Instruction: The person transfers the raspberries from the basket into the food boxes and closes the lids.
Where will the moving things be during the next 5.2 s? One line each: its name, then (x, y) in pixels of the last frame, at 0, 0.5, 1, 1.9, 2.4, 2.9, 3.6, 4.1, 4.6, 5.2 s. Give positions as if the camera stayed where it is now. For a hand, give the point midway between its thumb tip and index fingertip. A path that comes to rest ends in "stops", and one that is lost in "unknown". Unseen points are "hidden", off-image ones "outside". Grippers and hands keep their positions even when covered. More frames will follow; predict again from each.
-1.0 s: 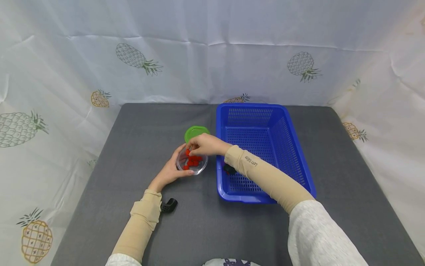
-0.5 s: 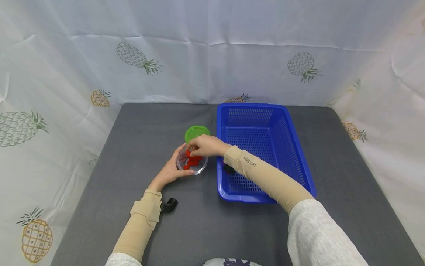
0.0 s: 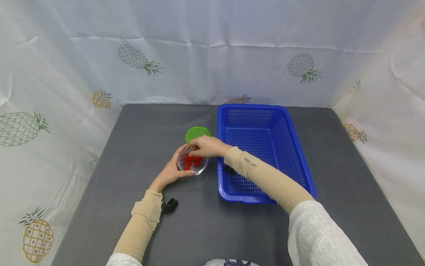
red raspberry: hidden hidden (235, 161) (235, 161) (235, 161) (234, 161) (233, 159) (233, 155) (233, 149) (229, 141)
right hand: (186, 154) (185, 150) (199, 141) (229, 148) (234, 158) (234, 161) (233, 161) (233, 156) (233, 151) (230, 140)

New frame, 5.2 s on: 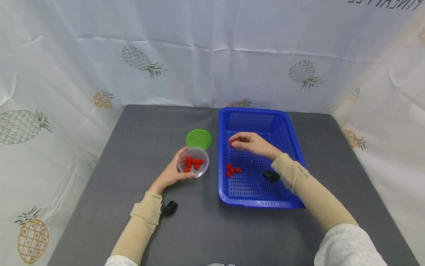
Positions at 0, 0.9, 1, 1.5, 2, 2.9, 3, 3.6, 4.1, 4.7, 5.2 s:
red raspberry: (231, 143) (205, 139) (201, 140) (192, 147) (189, 154) (188, 159) (187, 160) hidden hidden hidden hidden
right hand: (231, 143) (204, 138) (201, 139) (190, 148) (187, 156) (187, 159) (187, 159) (187, 155) (204, 144) (231, 149) (237, 161)

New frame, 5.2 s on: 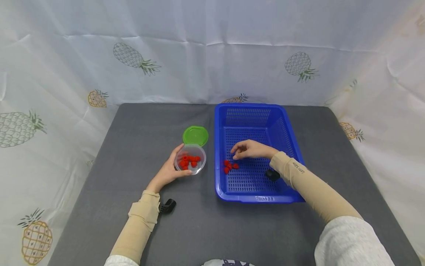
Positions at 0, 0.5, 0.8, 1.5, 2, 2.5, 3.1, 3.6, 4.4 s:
red raspberry: (236, 166) (235, 165) (234, 166) (232, 161) (229, 150) (223, 141) (199, 142) (188, 150) (187, 156)
right hand: (233, 157) (237, 167) (236, 168) (233, 163) (230, 151) (223, 141) (200, 141) (187, 152) (187, 157)

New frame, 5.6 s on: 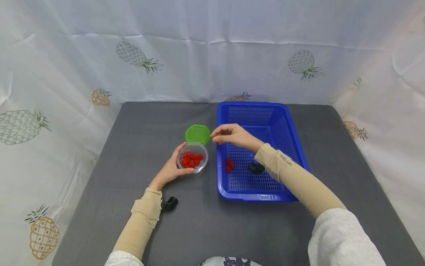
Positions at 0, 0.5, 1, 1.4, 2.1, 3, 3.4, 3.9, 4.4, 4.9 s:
red raspberry: (228, 161) (228, 161) (228, 161) (228, 160) (229, 159) (229, 152) (230, 143) (219, 140) (206, 144) (192, 152)
right hand: (212, 139) (231, 150) (230, 158) (229, 162) (230, 160) (230, 152) (229, 142) (219, 140) (205, 145) (191, 154)

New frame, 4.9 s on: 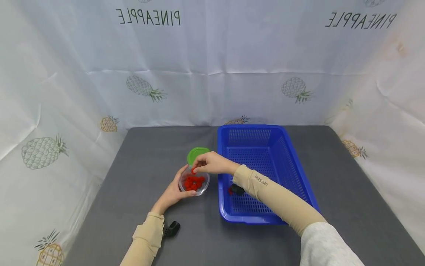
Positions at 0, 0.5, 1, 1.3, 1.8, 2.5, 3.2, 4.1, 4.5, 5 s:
red raspberry: (232, 185) (232, 185) (232, 185) (232, 185) (232, 185) (232, 185) (233, 186) (233, 182) (232, 174) (226, 160)
right hand: (192, 173) (191, 176) (190, 177) (190, 172) (205, 158) (231, 174) (234, 188) (235, 185) (232, 175) (225, 163)

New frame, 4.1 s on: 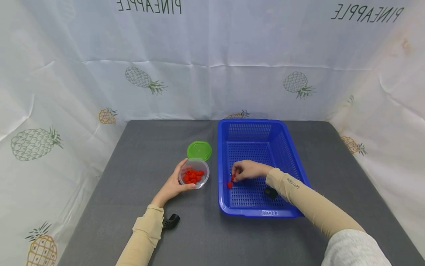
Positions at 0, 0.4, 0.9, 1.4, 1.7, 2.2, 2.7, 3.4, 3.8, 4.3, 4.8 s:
red raspberry: (233, 177) (232, 169) (226, 155) (219, 149) (209, 149) (197, 159) (195, 160) (193, 168) stops
right hand: (235, 180) (232, 170) (225, 158) (218, 151) (208, 151) (196, 160) (194, 163) (193, 161) (203, 155) (225, 164) (232, 180)

